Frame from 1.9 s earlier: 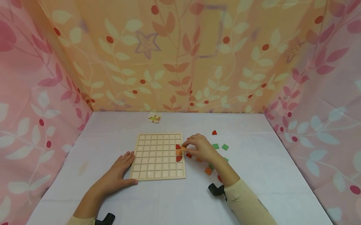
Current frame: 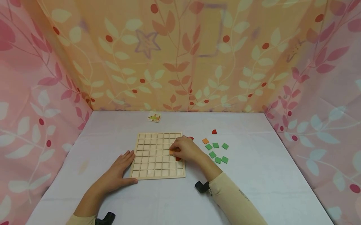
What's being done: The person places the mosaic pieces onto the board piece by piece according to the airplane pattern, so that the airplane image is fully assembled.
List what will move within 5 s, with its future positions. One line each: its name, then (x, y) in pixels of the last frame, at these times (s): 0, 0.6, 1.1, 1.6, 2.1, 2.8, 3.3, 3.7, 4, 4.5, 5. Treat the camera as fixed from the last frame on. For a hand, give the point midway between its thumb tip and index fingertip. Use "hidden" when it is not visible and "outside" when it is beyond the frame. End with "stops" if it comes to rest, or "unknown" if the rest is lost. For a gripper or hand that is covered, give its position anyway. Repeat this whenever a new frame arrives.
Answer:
orange square tile: (200, 157) (200, 157) (200, 157) (200, 157) (199, 157) (199, 157) (199, 157) (194, 154) (187, 152) (176, 154) (173, 156)
right hand: (170, 153) (187, 145) (199, 152) (200, 153) (197, 156) (198, 159) (197, 158) (193, 154) (185, 152) (173, 155) (170, 157)

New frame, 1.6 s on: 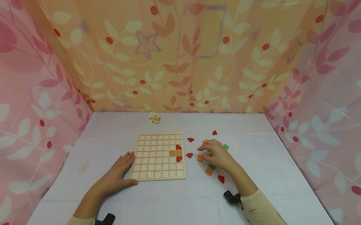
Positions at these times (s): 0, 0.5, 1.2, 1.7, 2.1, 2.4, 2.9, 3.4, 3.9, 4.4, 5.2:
orange square tile: (200, 159) (200, 158) (200, 158) (199, 158) (195, 155) (187, 153) (176, 156) (173, 157) stops
right hand: (200, 154) (198, 157) (198, 160) (197, 159) (193, 156) (185, 154) (173, 157) (170, 158) (169, 159) (169, 160) (191, 152)

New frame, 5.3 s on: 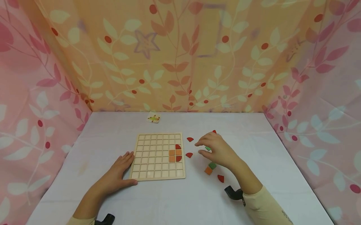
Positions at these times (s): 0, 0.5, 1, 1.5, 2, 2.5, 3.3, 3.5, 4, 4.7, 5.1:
green square tile: (225, 160) (225, 160) (225, 160) (225, 160) (225, 159) (225, 159) (225, 157) (223, 154) (215, 147) (198, 143) (186, 144)
right hand: (197, 151) (218, 151) (224, 153) (225, 157) (223, 159) (224, 161) (224, 158) (223, 156) (214, 149) (196, 145) (184, 145)

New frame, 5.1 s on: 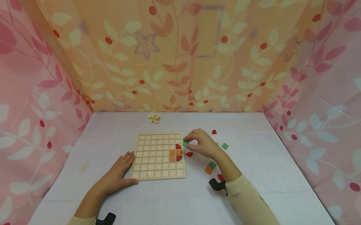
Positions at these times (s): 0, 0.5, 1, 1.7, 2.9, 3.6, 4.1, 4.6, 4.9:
green square tile: (186, 143) (174, 147) (166, 150) stops
right hand: (184, 144) (172, 148) (164, 151) (162, 153) (165, 150) (203, 146) (219, 149) (218, 153) (219, 155)

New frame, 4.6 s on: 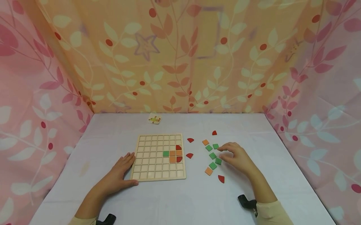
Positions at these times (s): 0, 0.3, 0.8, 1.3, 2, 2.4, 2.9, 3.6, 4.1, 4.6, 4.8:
green square tile: (218, 161) (218, 161) (218, 161) (218, 161) (218, 161) (216, 156) (206, 151) (183, 151) (172, 155) (168, 157) (166, 157)
right hand: (219, 154) (219, 156) (218, 161) (218, 162) (218, 162) (217, 159) (206, 154) (183, 152) (171, 156) (166, 158) (164, 159)

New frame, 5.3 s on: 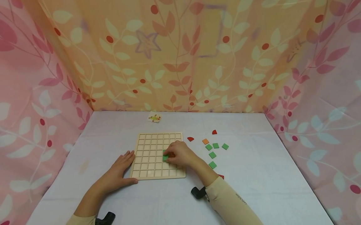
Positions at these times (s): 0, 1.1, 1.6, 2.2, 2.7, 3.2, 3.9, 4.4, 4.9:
right hand: (164, 159) (163, 158) (181, 149) (212, 146) (222, 143) (225, 145) stops

